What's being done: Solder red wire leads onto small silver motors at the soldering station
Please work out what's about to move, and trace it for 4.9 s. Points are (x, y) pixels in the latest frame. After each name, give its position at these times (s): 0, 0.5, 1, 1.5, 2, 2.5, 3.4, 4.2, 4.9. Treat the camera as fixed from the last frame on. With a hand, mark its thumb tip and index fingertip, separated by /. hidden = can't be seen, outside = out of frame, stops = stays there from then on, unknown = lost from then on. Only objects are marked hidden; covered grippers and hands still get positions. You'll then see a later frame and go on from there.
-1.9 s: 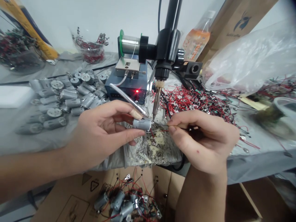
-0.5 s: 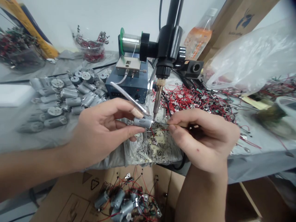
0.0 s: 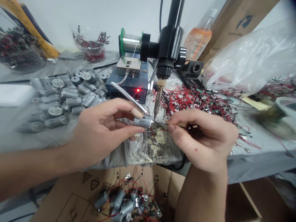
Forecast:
left hand: (144, 130)/(141, 120) (144, 128)/(141, 119) (145, 127)/(143, 119) (145, 127)/(141, 118) (144, 127)/(139, 118) (145, 127)/(123, 116) (142, 126)/(121, 119) (143, 124)/(119, 130) (140, 124)/(119, 130)

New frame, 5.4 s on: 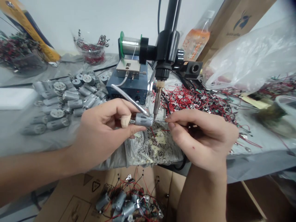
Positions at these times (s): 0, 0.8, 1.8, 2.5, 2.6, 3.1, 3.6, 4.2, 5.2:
left hand: (140, 124)/(121, 131) (143, 126)/(122, 133) (137, 123)/(120, 132) (138, 123)/(122, 131) (139, 124)/(121, 132) (139, 124)/(120, 133) (142, 125)/(121, 131) (142, 123)/(120, 132) (137, 127)/(119, 137)

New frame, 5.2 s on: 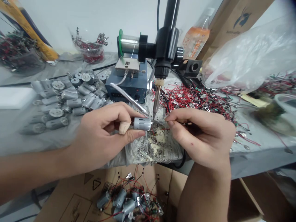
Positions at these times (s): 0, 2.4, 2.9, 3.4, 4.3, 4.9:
small silver motor: (142, 124) hidden hidden (135, 165) (143, 133) (145, 130)
black and red wire lead with switch: (161, 122) hidden hidden (156, 180) (156, 155) (156, 155)
red wire lead with metal clip: hidden hidden (199, 141) (255, 115) (187, 109) (171, 119)
right hand: (171, 124)/(167, 128) outside (209, 150)/(198, 149) (266, 113)/(263, 111) (191, 114)/(187, 113) (179, 119)/(171, 126)

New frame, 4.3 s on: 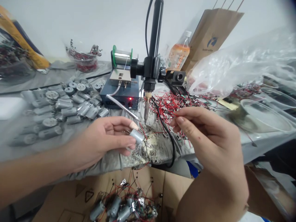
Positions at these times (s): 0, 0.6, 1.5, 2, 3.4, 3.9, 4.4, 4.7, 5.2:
small silver motor: (136, 137) (138, 134) (137, 129) stops
black and red wire lead with switch: (148, 157) (148, 156) (144, 149) (145, 148) stops
red wire lead with metal clip: (172, 115) (160, 124) (161, 116) (156, 119) (154, 124) stops
left hand: (143, 142)/(135, 131) (149, 144)/(138, 128) (148, 132)/(137, 125) (148, 140)/(139, 122) (149, 132)/(137, 125) (149, 131)/(137, 124) (150, 130)/(137, 124) (150, 124)/(137, 125) (150, 133)/(138, 125)
right hand: (175, 119)/(172, 118) (167, 124)/(160, 130) (166, 122)/(161, 119) (161, 120)/(156, 122) (161, 125)/(157, 130) stops

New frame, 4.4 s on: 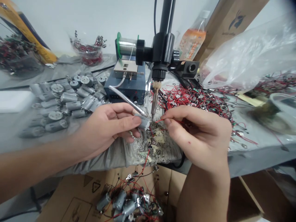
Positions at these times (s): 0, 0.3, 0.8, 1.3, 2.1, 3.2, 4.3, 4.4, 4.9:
red wire lead with metal clip: (160, 120) (160, 121) (161, 119) (158, 123) (154, 128) (165, 119) (162, 122) stops
left hand: (158, 127)/(143, 120) (158, 120)/(143, 121) (158, 130)/(144, 120) stops
right hand: (168, 122)/(162, 129) (168, 122)/(163, 129) (168, 122)/(164, 128) (200, 112)/(191, 106) (154, 127)/(155, 135) (174, 120)/(174, 126) (168, 122)/(169, 129) stops

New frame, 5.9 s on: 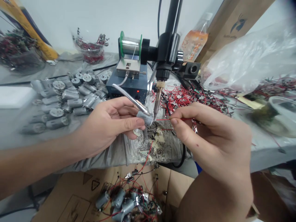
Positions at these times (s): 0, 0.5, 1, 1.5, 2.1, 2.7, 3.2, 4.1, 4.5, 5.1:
left hand: (155, 132)/(144, 112) (156, 130)/(143, 112) (155, 126)/(144, 112) (156, 123)/(144, 111) (156, 126)/(144, 111) (155, 133)/(143, 110) stops

